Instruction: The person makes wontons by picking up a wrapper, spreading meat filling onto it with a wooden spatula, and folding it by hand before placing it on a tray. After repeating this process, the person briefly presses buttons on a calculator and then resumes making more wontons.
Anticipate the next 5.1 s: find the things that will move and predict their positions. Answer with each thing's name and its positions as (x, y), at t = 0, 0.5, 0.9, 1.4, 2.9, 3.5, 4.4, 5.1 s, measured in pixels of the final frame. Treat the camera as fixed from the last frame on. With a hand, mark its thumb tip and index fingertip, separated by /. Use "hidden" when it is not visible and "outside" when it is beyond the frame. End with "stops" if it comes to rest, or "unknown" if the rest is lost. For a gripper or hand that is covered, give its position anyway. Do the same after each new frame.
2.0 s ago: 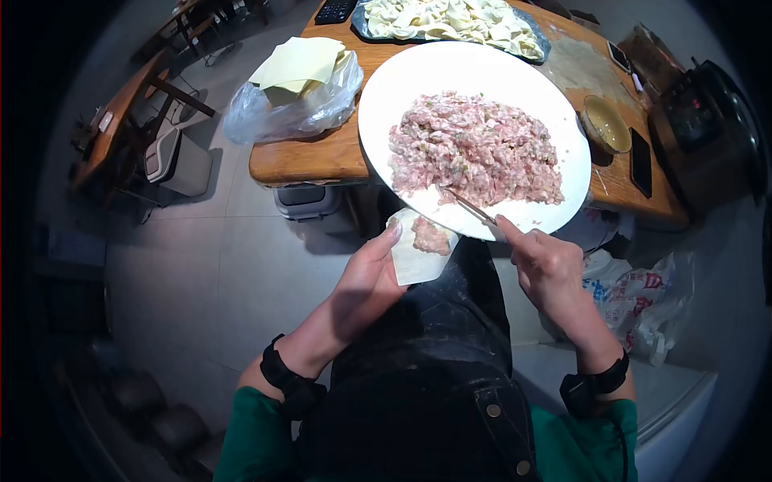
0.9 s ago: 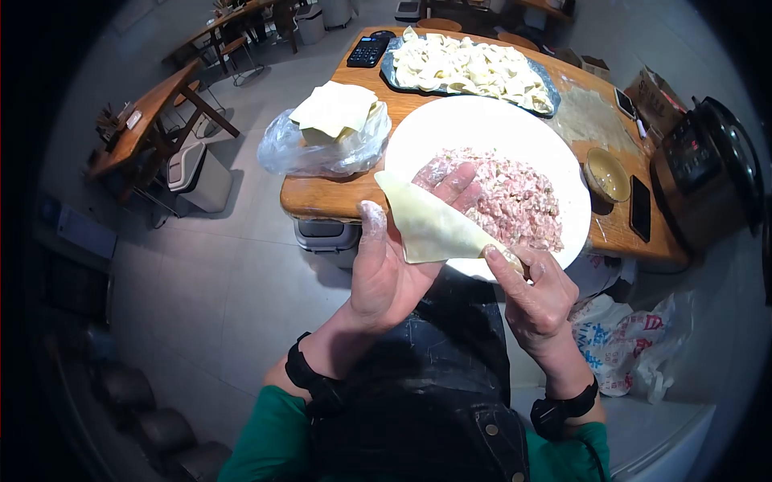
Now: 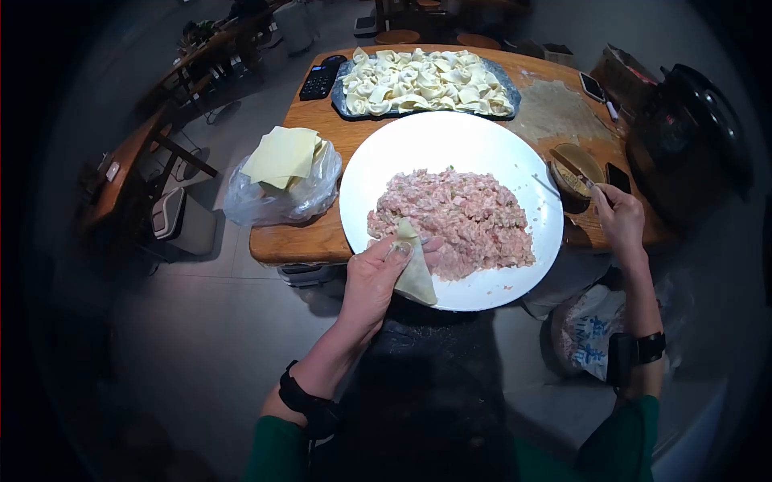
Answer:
wooden spatula: (573, 169) (491, 239) (524, 238) (451, 258) (509, 274) (479, 279) (463, 289) (446, 311)
wonton wrapper: (413, 268) (423, 268) (446, 274) (473, 244) hidden hidden hidden hidden
wonton wrapper: (282, 155) (282, 155) (282, 155) (282, 155) (297, 150) (329, 292) (421, 326) (423, 328)
left hand: (409, 246)/(421, 232) (407, 244)/(423, 222) (413, 253)/(433, 236) (441, 267)/(461, 236) (270, 154)/(274, 147) (293, 283)/(322, 269) (403, 306)/(430, 296) (401, 306)/(429, 298)
right hand: (596, 190)/(594, 189) (464, 302)/(479, 284) (478, 272)/(476, 257) (496, 246)/(503, 238) (538, 299)/(528, 284) (523, 312)/(502, 289) (511, 321)/(488, 302) (497, 345)/(472, 324)

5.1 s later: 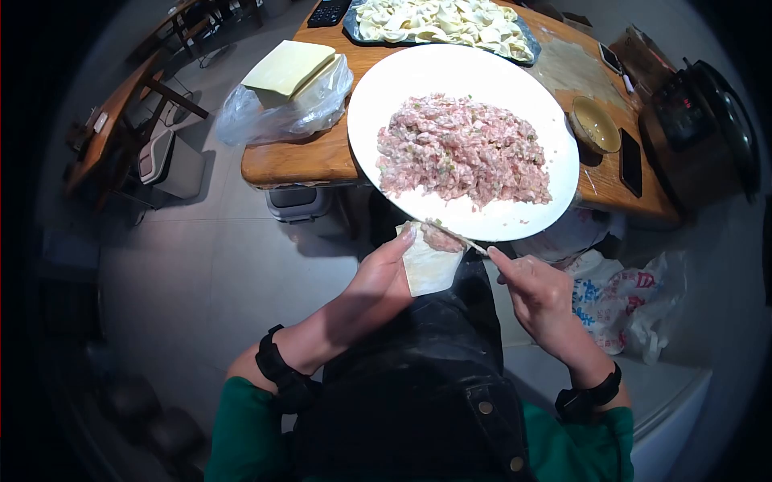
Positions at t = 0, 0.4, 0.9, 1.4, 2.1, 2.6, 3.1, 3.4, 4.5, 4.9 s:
wooden spatula: (462, 239) (440, 269) (458, 234) (483, 223) (598, 123) (539, 159) (539, 171) (460, 203) (571, 154) (529, 206)
wonton wrapper: (431, 259) (415, 258) (422, 230) (429, 186) (460, 167) (464, 175) (487, 184) (508, 180) hidden hidden
left hand: (413, 229)/(442, 224) (386, 235)/(423, 228) (384, 194)/(430, 179) (386, 181)/(429, 139) (446, 151)/(453, 145) (451, 153)/(460, 134) (457, 163)/(468, 153) (477, 194)/(500, 170) (284, 77)/(290, 68) (286, 62)/(286, 58)
right hand: (512, 282)/(492, 253) (494, 294)/(480, 276) (497, 264)/(483, 221) (485, 248)/(465, 222) (624, 142)/(620, 141) (512, 210)/(520, 199) (508, 188)/(516, 160) (507, 197)/(518, 188) (591, 193)/(578, 178) (557, 239)/(548, 219)

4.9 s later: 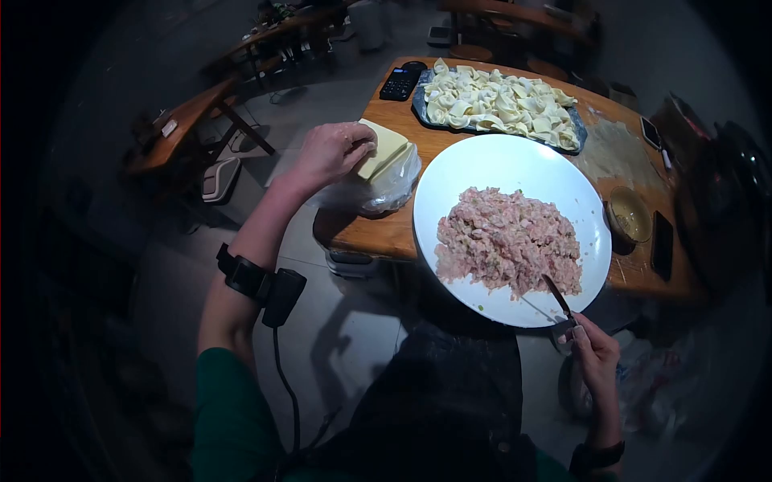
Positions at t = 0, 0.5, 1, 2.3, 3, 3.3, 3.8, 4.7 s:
wooden spatula: (558, 298) (549, 301) (546, 307) (527, 308) (520, 307) (498, 341) (504, 321) (630, 228)
wonton wrapper: (384, 147) (379, 148) (366, 139) (422, 326) (475, 337) (464, 338) (473, 306) (473, 274)
left hand: (366, 147)/(366, 143) (354, 157)/(363, 152) (353, 119)/(351, 124) (396, 315)/(419, 304) (458, 312)/(483, 312) (448, 317)/(476, 315) (435, 276)/(467, 253) (453, 250)/(460, 233)
right hand: (578, 328)/(573, 310) (568, 333)/(563, 316) (567, 337)/(561, 320) (564, 345)/(551, 323) (552, 349)/(543, 324) (533, 378)/(517, 356) (526, 352)/(513, 323) (650, 256)/(647, 247)

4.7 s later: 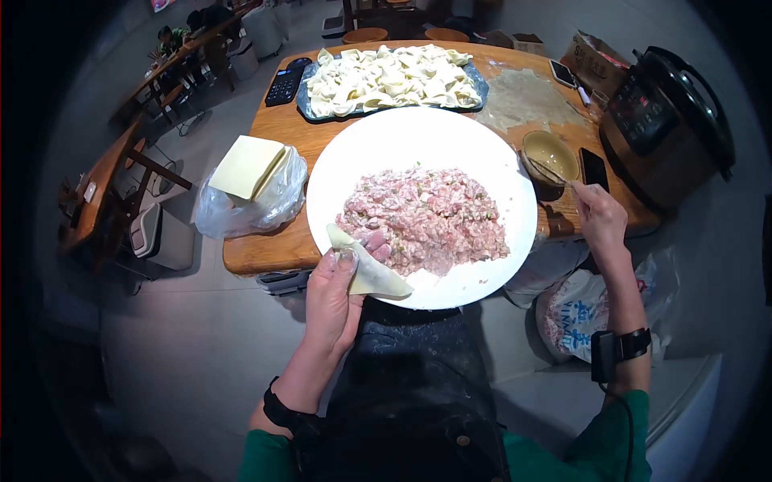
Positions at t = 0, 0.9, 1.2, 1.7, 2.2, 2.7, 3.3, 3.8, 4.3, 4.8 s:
wooden spatula: (551, 172) (441, 236) (458, 278) (483, 51) (483, 191) (482, 250) (464, 270) (455, 272) (436, 331) (441, 322)
wonton wrapper: (373, 270) (400, 272) (419, 282) hidden hidden hidden hidden hidden hidden hidden
wonton wrapper: (246, 166) (246, 166) (246, 166) (246, 166) (246, 166) (240, 154) (233, 219) (372, 337) (384, 336) (378, 305)
left hand: (345, 249)/(352, 228) (369, 252)/(383, 226) (396, 270)/(406, 257) (320, 214)/(325, 178) (233, 183)/(236, 175) (228, 157)/(229, 157) (191, 231)/(207, 204) (347, 325)/(367, 319) (357, 323)/(386, 314) (325, 281)/(372, 247)
right hand: (582, 197)/(576, 188) (419, 300)/(425, 277) (448, 270)/(449, 249) (460, 91)/(468, 80) (499, 232)/(494, 210) (511, 278)/(499, 260) (512, 299)/(491, 279) (507, 299)/(478, 281) (487, 354)/(465, 340) (463, 326)/(431, 308)

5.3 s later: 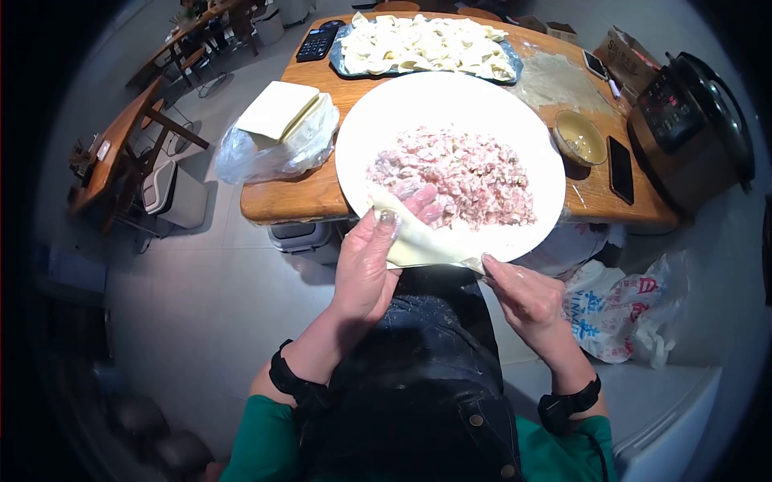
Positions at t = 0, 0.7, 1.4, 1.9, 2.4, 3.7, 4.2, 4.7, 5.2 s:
wooden spatula: (475, 268) (514, 178) (530, 196) (445, 234) (525, 26) (490, 235) (493, 227) (492, 235) (490, 234)
wonton wrapper: (425, 240) (428, 225) (447, 224) (484, 202) (527, 41) hidden hidden hidden hidden
wonton wrapper: (277, 110) (277, 110) (277, 110) (277, 110) (277, 110) (273, 80) (287, 207) (375, 291) (413, 293)
left hand: (391, 212)/(409, 186) (422, 206)/(437, 193) (408, 202)/(424, 179) (445, 230)/(471, 196) (286, 184)/(295, 168) (251, 70)/(255, 74) (246, 213)/(268, 184) (349, 278)/(371, 266) (390, 273)/(418, 273)
right hand: (500, 279)/(487, 259) (551, 204)/(545, 204) (476, 237)/(480, 220) (493, 211)/(507, 208) (540, 44)/(544, 44) (532, 262)/(521, 237) (541, 263)/(520, 238) stops

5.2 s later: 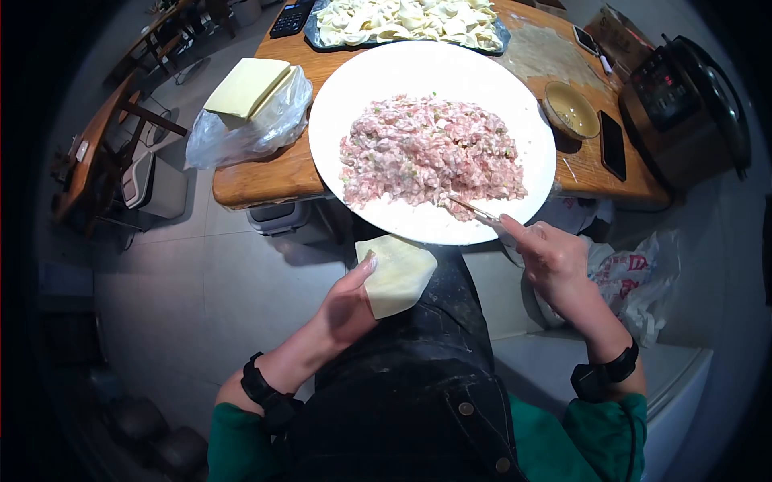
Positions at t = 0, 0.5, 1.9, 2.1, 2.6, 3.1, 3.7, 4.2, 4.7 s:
wooden spatula: (476, 210) (430, 255) (547, 164) (579, 124) (460, 161) (500, 168) (442, 182) (515, 4) (504, 95)
wonton wrapper: (396, 274) (415, 271) (373, 195) (396, 197) (414, 202) (423, 200) (464, 157) (512, 21) hidden
left hand: (370, 254)/(401, 253) (384, 244)/(421, 238) (343, 160)/(354, 138) (383, 173)/(393, 155) (411, 180)/(425, 169) (384, 174)/(400, 151) (430, 194)/(456, 152) (296, 172)/(304, 146) (226, 115)/(233, 97)
right hand: (529, 243)/(505, 217) (493, 292)/(463, 271) (578, 199)/(575, 177) (607, 143)/(602, 141) (502, 196)/(496, 197) (455, 211)/(456, 193) (489, 161)/(502, 158) (521, 22)/(525, 28) (537, 123)/(523, 117)

